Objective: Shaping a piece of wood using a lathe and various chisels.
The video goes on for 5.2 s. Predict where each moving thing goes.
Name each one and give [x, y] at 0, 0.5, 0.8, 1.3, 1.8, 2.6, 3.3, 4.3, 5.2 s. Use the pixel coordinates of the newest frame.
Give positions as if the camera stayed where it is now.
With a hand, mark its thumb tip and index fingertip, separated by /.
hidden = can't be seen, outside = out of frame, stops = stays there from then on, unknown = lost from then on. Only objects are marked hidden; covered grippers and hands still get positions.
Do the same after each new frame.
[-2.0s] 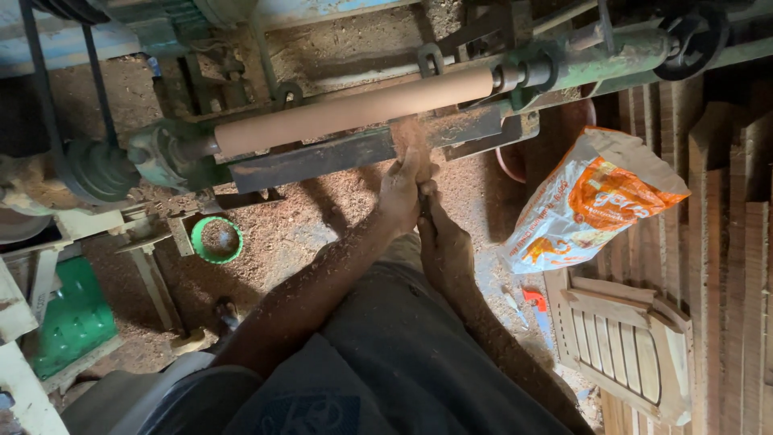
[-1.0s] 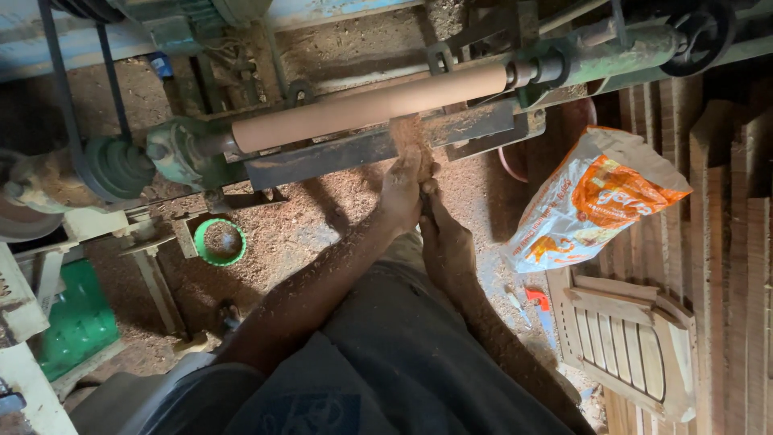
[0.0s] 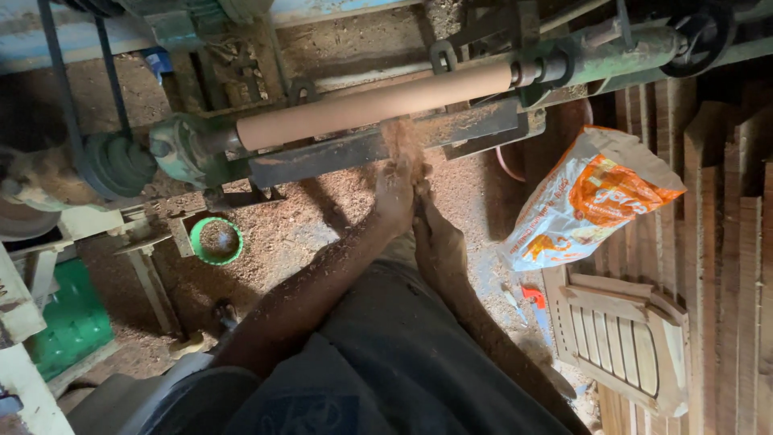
wide flat metal chisel: [414, 195] [405, 195] [397, 197] [395, 199] [394, 201] [382, 204] [337, 215] [331, 210] [311, 212]
left hand: [406, 158]/[412, 160] [392, 156]/[408, 159] [389, 151]/[401, 167] [388, 155]/[399, 167] [384, 157]/[396, 167] [392, 194]/[396, 182] [312, 190]/[338, 182] [310, 159]/[335, 164] [288, 162]/[316, 163]
right hand: [419, 219]/[424, 189] [409, 219]/[414, 188] [401, 220]/[406, 194] [399, 223]/[405, 197] [395, 227]/[397, 200] [391, 236]/[395, 207] [343, 255]/[339, 220] [323, 234]/[328, 208] [309, 238]/[312, 226]

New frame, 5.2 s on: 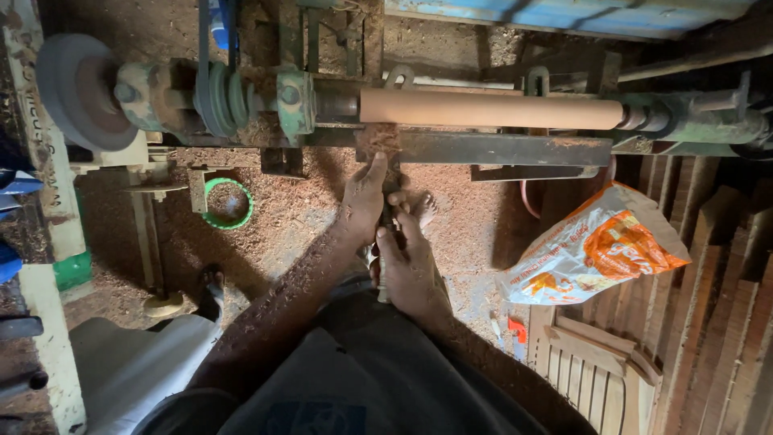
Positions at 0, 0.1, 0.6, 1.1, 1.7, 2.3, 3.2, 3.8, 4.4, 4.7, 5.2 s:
wide flat metal chisel: [386, 208] [386, 208] [381, 210] [380, 208] [391, 211] [412, 207] [427, 209] [437, 209] [441, 209] [441, 209] [450, 210]
left hand: [380, 155]/[403, 163] [379, 154]/[399, 168] [375, 154]/[394, 177] [373, 152]/[390, 169] [386, 157]/[400, 171] [407, 159]/[417, 173] [422, 160]/[431, 172] [391, 204]/[435, 218] [436, 163]/[444, 173] [436, 163]/[443, 173] [446, 167]/[453, 174]
right hand: [382, 232]/[380, 221] [378, 232]/[379, 218] [373, 231]/[379, 213] [374, 233]/[389, 215] [386, 236]/[389, 218] [408, 237]/[411, 212] [422, 239]/[421, 219] [443, 245]/[455, 217] [440, 233]/[437, 214] [439, 236]/[432, 225] [446, 237]/[443, 221]

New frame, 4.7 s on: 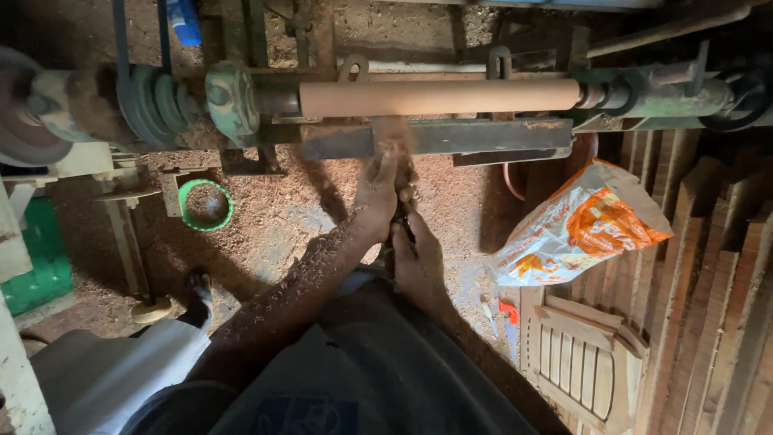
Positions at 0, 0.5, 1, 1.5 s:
wide flat metal chisel: [399, 199] [409, 200] [418, 201] [428, 203]
left hand: [390, 151]/[400, 160] [400, 154]/[410, 161] [410, 154]/[419, 165] [421, 156]/[431, 166]
right hand: [396, 228]/[390, 216] [405, 228]/[403, 212] [415, 228]/[417, 203] [425, 229]/[426, 203]

